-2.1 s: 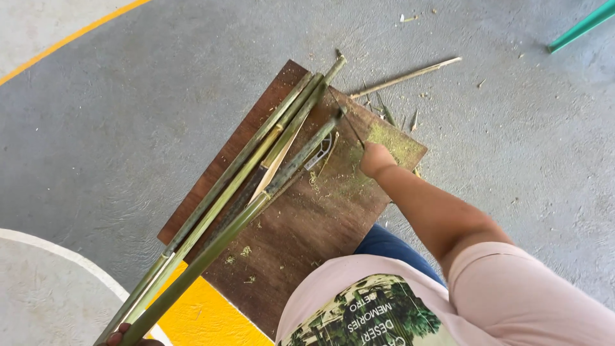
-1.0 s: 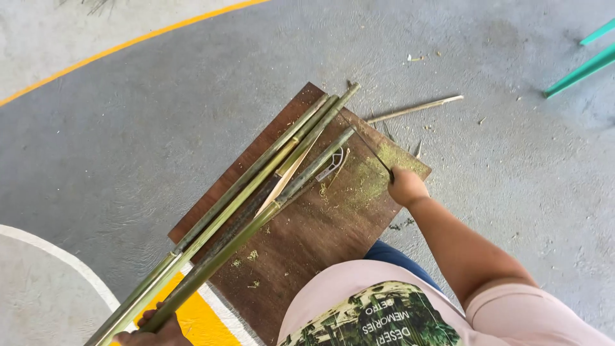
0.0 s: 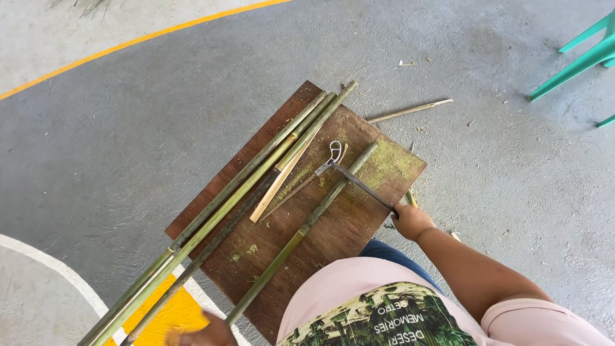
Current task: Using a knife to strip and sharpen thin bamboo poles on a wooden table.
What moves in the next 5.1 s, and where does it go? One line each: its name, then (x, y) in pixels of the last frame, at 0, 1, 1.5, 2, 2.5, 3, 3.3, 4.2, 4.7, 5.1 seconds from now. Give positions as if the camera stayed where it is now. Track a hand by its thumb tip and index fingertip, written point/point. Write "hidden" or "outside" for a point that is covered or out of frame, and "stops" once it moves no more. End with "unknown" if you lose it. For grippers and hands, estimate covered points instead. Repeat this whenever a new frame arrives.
machete: (373, 195) (377, 194) (374, 189) (380, 214) (410, 182) (429, 186) (475, 197) (454, 219) (384, 221) (342, 234)
green bamboo pole: (283, 256) (282, 258) (281, 259) (296, 264) (299, 257) (298, 252) (290, 237) (242, 193) (269, 225) (277, 224)
left hand: (216, 298)/(193, 321) (288, 264)/(283, 246) (288, 264)/(284, 246) (305, 263)/(303, 243) (306, 261)/(304, 241) (307, 257)/(303, 239) (302, 235)/(296, 221) (262, 182)/(259, 167) (282, 213)/(282, 197) (291, 220)/(276, 198)
right hand: (393, 216)/(397, 214) (380, 210)/(388, 216) (377, 207)/(383, 203) (412, 244)/(407, 236) (423, 219)/(416, 211) (446, 225)/(444, 215) (474, 233)/(480, 229) (471, 253)/(477, 250) (410, 238)/(422, 236) (374, 244)/(382, 230)

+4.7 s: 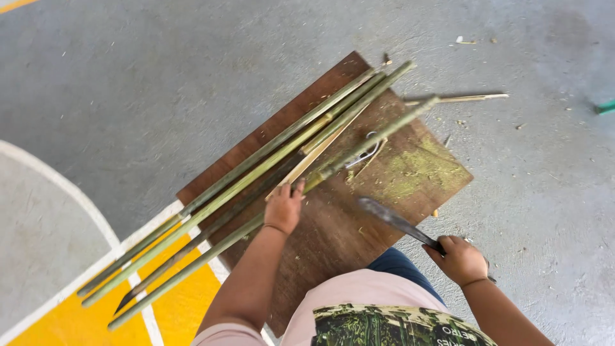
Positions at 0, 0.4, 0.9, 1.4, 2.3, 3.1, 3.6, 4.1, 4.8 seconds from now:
machete: (413, 232) (372, 235) (373, 235) (369, 235) (386, 240) stops
green bamboo pole: (283, 204) (292, 205) (280, 205) (269, 207) (281, 263) (282, 279) (256, 305) (270, 293) (307, 246)
dark bamboo pole with pointed tip: (264, 186) (264, 186) (268, 196) (269, 202) (299, 264) (282, 283) (239, 298) (265, 283) (328, 236)
pale split bamboo piece: (312, 157) (312, 157) (312, 157) (312, 168) (312, 186) (317, 195) (316, 170) (316, 163) (316, 163)
left hand: (300, 195)/(303, 177) (308, 204)/(296, 178) (297, 201)/(275, 176) (292, 203)/(275, 182) (286, 263)/(284, 241) (288, 279)/(281, 260) (257, 309)/(248, 287) (270, 296)/(260, 273) (311, 251)/(302, 235)
right hand: (428, 248)/(440, 248) (390, 246)/(401, 234) (395, 239)/(406, 224) (397, 237)/(410, 224) (514, 155)/(470, 144) (308, 235)/(288, 211) (308, 188)/(310, 174) (400, 136)/(390, 135) (461, 154)/(456, 157)

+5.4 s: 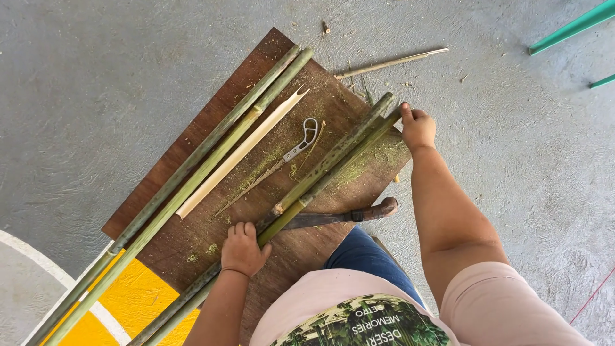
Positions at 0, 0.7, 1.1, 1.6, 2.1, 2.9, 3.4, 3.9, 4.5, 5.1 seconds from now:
green bamboo pole: (261, 239) (266, 237) (266, 239) (266, 238) (270, 236) (297, 219) (301, 214) (295, 217) (213, 235) (211, 187)
dark bamboo pole with pointed tip: (257, 229) (259, 228) (260, 232) (262, 229) (270, 225) (295, 210) (293, 207) (290, 207) (221, 213) outside
left hand: (269, 247)/(248, 227) (268, 246)/(251, 230) (271, 247)/(252, 234) (280, 240)/(261, 218) (276, 247)/(250, 223) (246, 268)/(215, 251) (243, 264)/(214, 247) (241, 266)/(215, 251) (186, 299)/(164, 319) outside
right hand: (405, 104)/(405, 114) (410, 93)/(390, 93) (394, 99)/(390, 96) (384, 103)/(386, 105) (417, 95)/(417, 95) (451, 83)/(446, 90) unknown

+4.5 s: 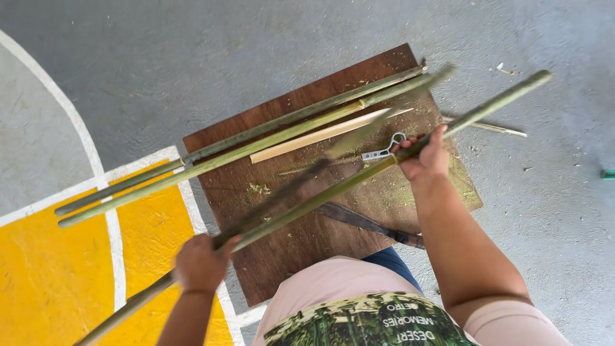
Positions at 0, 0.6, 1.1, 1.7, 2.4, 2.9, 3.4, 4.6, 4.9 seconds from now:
green bamboo pole: (332, 193) (318, 152) (315, 161) stops
dark bamboo pole with pointed tip: (298, 182) (95, 155) outside (138, 219) (224, 217) (236, 234) (228, 269) (275, 247) (312, 216)
small hand saw with gray handle: (352, 160) (352, 160) (352, 160) (352, 160) (352, 160) (352, 160) (354, 164) (443, 168) (520, 188)
left hand: (237, 242)/(209, 251) (100, 300)/(98, 330) (43, 279)/(93, 274) (13, 240)/(96, 242) (288, 249)/(272, 223) (265, 227)/(250, 218) (245, 264)/(231, 251) (300, 232)/(285, 224) (354, 201)/(337, 194)
right hand: (443, 127)/(422, 135) (391, 112)/(380, 115) (385, 117)/(378, 119) (340, 209)/(354, 167) (411, 221)/(425, 210) (402, 201)/(420, 167) (365, 172)/(370, 159) (448, 177)/(451, 187) (511, 219)/(513, 221)

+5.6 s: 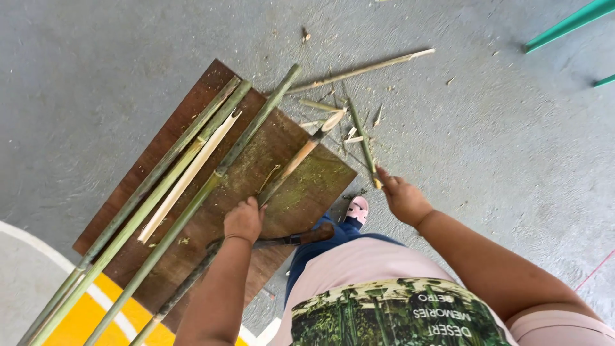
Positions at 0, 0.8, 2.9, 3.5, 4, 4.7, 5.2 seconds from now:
machete: (282, 241) (288, 240) (223, 212) stops
dark bamboo pole with pointed tip: (221, 244) (228, 245) (254, 197) (232, 234) (233, 243) (236, 245) (237, 246)
small hand saw with gray handle: (363, 164) (369, 161) hidden (462, 107) (362, 158) stops
left hand: (265, 211)/(250, 210) (296, 248)/(293, 235) (311, 153)/(299, 142) (307, 159)/(300, 146) (312, 165)/(304, 154) stops
right hand: (384, 192)/(379, 170) (395, 189)/(390, 165) (507, 224)/(469, 236) (486, 125)/(441, 138) (389, 188)/(381, 167) (396, 196)/(383, 176) (396, 195)/(383, 176)

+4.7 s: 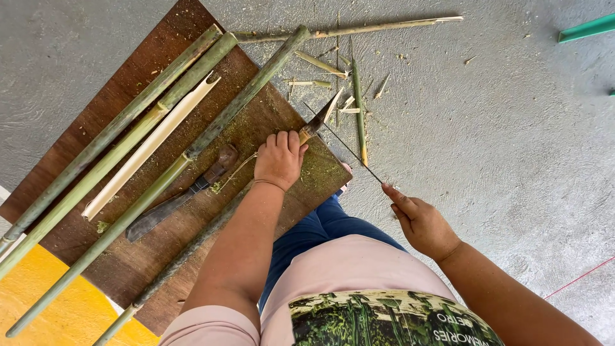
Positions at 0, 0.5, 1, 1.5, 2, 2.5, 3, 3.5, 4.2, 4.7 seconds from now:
dark bamboo pole with pointed tip: (200, 239) (201, 239) (202, 237) (200, 237) (200, 237) (200, 237) (198, 237) (196, 235) (193, 233) (190, 230)
small hand saw with gray handle: (366, 167) (367, 169) (367, 165) (367, 164) (363, 161) (355, 156) (357, 161) (363, 167) (355, 153) (354, 153)
right hand: (393, 210)/(384, 184) (394, 212)/(385, 186) (395, 211)/(385, 185) (398, 211)/(386, 185) (394, 206)/(383, 180) (384, 202)/(374, 176) (383, 208)/(374, 181) (390, 215)/(380, 188) (383, 199)/(374, 174) (382, 201)/(373, 175)

